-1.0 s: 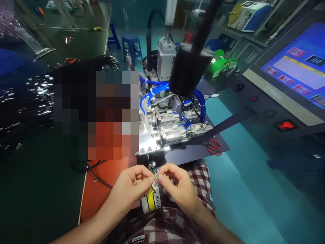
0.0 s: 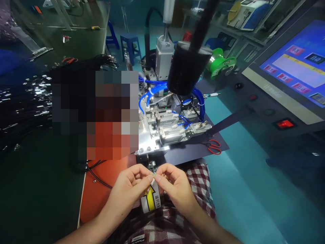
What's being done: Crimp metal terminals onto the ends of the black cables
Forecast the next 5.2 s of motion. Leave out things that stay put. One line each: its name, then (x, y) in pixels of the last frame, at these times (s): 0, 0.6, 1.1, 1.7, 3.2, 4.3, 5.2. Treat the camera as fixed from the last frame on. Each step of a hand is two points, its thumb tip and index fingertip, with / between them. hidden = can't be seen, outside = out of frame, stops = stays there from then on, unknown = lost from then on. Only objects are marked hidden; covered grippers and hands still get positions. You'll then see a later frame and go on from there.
left hand: (157, 176)/(152, 183) (156, 174)/(151, 183) (157, 175)/(155, 180) (147, 173)/(155, 168) (146, 171)/(153, 165) (143, 173)/(151, 166) (140, 173)/(149, 169)
right hand: (154, 176)/(157, 179) (155, 174)/(154, 176) (157, 171)/(158, 179) (157, 161)/(159, 167) (157, 161)/(159, 165) (160, 159)/(160, 165) (158, 165)/(159, 172)

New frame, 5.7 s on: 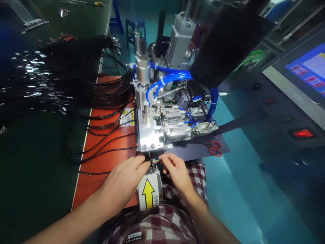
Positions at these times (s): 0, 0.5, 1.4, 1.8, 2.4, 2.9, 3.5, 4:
left hand: (138, 169)/(149, 168) (138, 170)/(148, 168) (139, 170)/(149, 167) (139, 170)/(149, 167) (140, 168)/(149, 166) (138, 174)/(150, 165) (143, 170)/(153, 161) (119, 193)/(126, 171)

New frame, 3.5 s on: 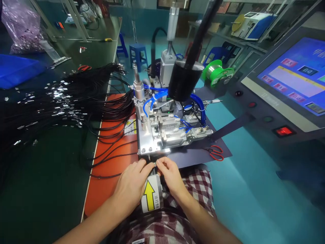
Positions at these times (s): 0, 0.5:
left hand: (144, 173)/(154, 165) (124, 195)/(130, 174)

